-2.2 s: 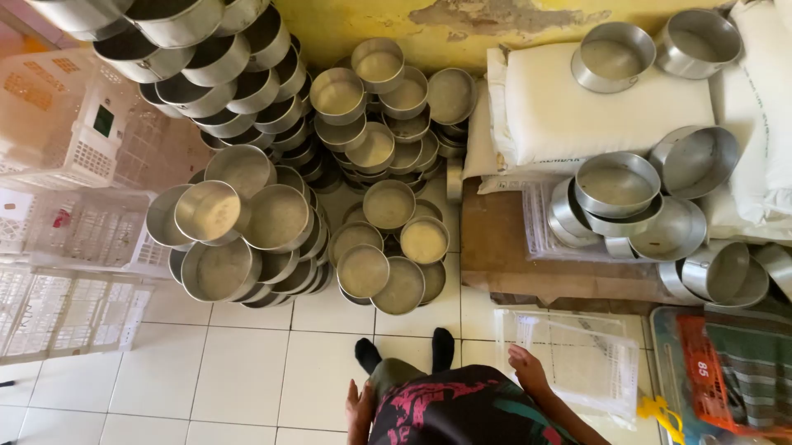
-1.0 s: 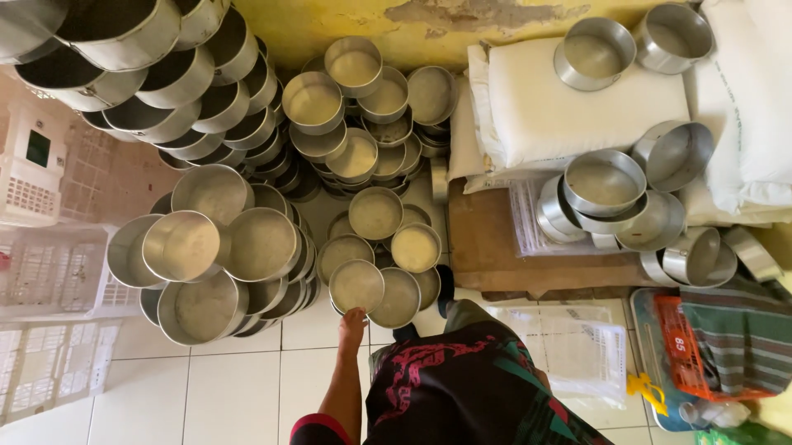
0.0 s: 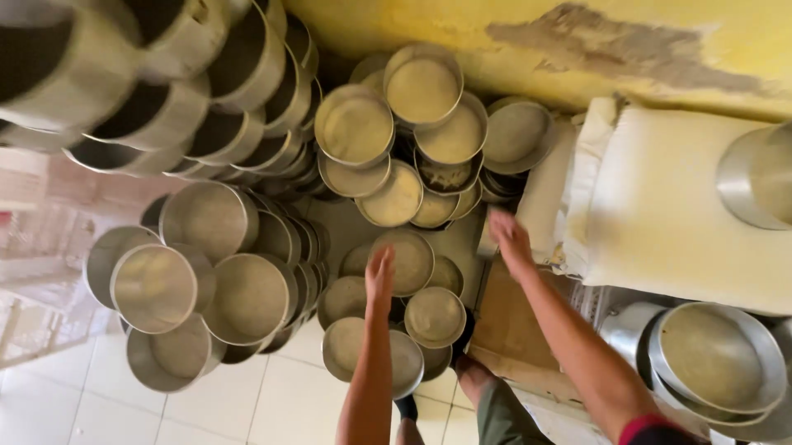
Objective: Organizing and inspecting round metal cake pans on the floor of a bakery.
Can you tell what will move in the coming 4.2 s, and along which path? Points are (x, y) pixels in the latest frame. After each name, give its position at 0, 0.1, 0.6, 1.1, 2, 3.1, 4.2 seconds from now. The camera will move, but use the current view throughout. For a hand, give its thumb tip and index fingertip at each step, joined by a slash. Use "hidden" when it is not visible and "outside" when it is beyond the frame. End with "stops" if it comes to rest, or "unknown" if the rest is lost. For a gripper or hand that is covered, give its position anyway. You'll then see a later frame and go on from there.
round aluminum cake pan: (422, 85) (422, 85) (415, 90) (427, 96) (457, 269) outside (380, 350)
left hand: (388, 250)/(386, 246) (397, 215)/(391, 209) (411, 145)/(392, 141) (416, 140)/(397, 134) (411, 265)/(405, 245) outside (336, 348)/(337, 324)
right hand: (490, 219)/(492, 211) (480, 182)/(482, 176) (446, 104)/(466, 104) (456, 117)/(470, 106) (502, 264)/(512, 243) outside (418, 366)/(433, 345)

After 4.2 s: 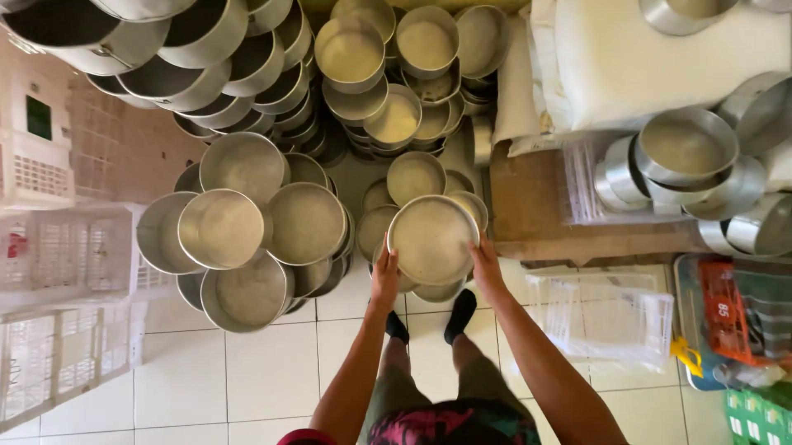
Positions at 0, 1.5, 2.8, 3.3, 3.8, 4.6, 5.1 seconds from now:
round aluminum cake pan: (433, 241) (395, 181) (383, 208) stops
left hand: (395, 251)/(388, 235) (386, 194)/(369, 193) (396, 318)/(379, 291) (391, 388)/(363, 392) (374, 374)/(359, 377) (371, 356)/(370, 361) (378, 221)/(379, 221)
right hand: (470, 243)/(475, 228) (420, 189)/(424, 176) (518, 327)/(524, 321) (573, 371)/(580, 366) (551, 366)/(562, 356) (574, 341)/(575, 334) (553, 175)/(552, 169)

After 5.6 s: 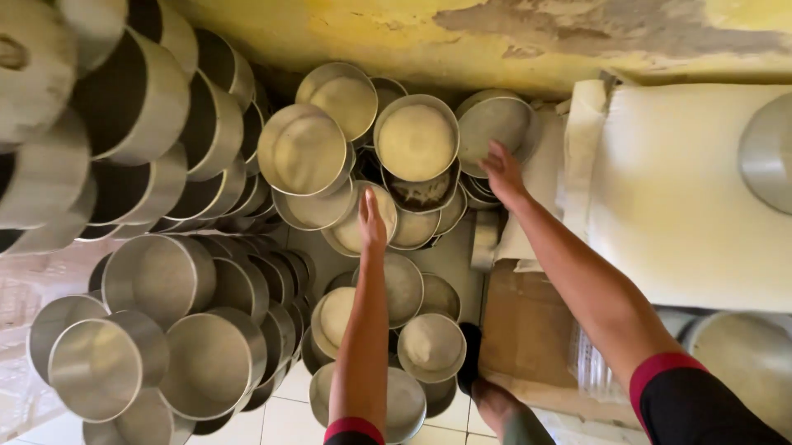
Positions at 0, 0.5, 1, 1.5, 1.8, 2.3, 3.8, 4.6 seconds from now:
round aluminum cake pan: (416, 138) (415, 146) (418, 168) (418, 367) outside outside (458, 298) (443, 287)
left hand: (371, 192)/(370, 186) (370, 157)/(377, 158) (381, 187)/(371, 184) (374, 399)/(359, 370) outside/(347, 439) outside (414, 293)/(422, 280) (425, 270)/(414, 267)
right hand: (479, 158)/(491, 139) (443, 156)/(456, 130) (453, 171)/(462, 144) (469, 359)/(474, 327) outside/(483, 415) outside (489, 309)/(502, 298) (470, 307)/(478, 288)

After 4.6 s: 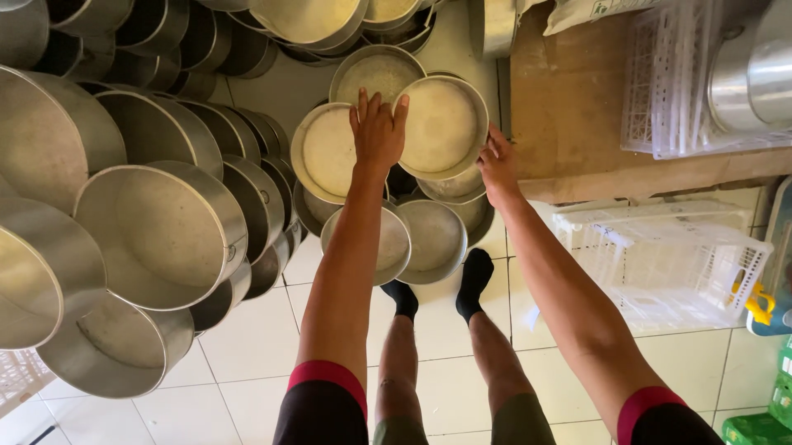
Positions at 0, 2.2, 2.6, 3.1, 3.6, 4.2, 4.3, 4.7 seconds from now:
round aluminum cake pan: (438, 127) (445, 172) stops
left hand: (407, 99)/(392, 108) outside outside (330, 432)/(342, 421) (298, 252)/(312, 242) outside outside outside
right hand: (480, 149)/(486, 120) outside/(613, 441) (605, 408)/(600, 385) (672, 344)/(654, 333) (588, 84)/(589, 82) outside outside outside

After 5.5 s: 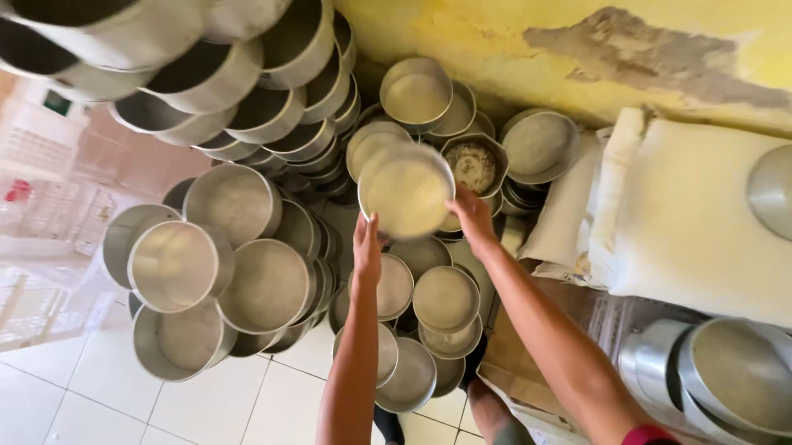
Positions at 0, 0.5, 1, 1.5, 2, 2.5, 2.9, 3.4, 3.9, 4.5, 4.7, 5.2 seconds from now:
round aluminum cake pan: (406, 190) (408, 303) (420, 375) (455, 411) (474, 398) (451, 356) (453, 321) (454, 309) (446, 322) stops
left hand: (376, 210)/(363, 203) (364, 311)/(360, 295) (362, 398)/(358, 361) outside/(391, 402) (430, 435)/(417, 392) (430, 365)/(410, 346) (437, 334)/(427, 324) (439, 325)/(431, 317) (432, 335)/(418, 326) (329, 436)/(313, 427) outside outside
right hand: (441, 199)/(447, 182) (452, 314)/(456, 292) (472, 402)/(482, 369) outside/(521, 414) outside/(533, 423) (481, 383)/(490, 361) (480, 343)/(489, 321) (479, 332)/(487, 310) (480, 336)/(490, 325) outside outside outside

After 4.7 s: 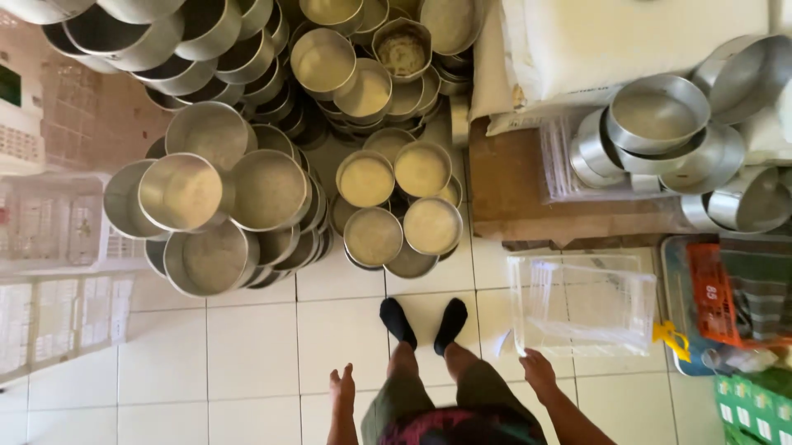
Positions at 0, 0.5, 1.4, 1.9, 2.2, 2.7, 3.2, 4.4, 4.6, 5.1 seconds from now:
round aluminum cake pan: (323, 62) (323, 62) (323, 62) (323, 62) (323, 62) (323, 62) (323, 62) (323, 62) (323, 62) (331, 42)
left hand: (350, 361)/(337, 368) (351, 389)/(340, 396) (342, 352)/(345, 357) (361, 344)/(362, 349) (386, 324)/(383, 328) (399, 330)/(399, 336) (409, 329)/(414, 336) (337, 120)/(330, 124) (336, 100)/(320, 107) (340, 87)/(317, 84)
right hand: (522, 357)/(522, 351) (526, 378)/(523, 367) (536, 365)/(531, 363) (560, 328)/(552, 326) (576, 252)/(571, 246) (587, 249)/(580, 250) (578, 235)/(574, 237) (386, 57)/(385, 51) (374, 59)/(376, 50) (366, 58)/(361, 34)

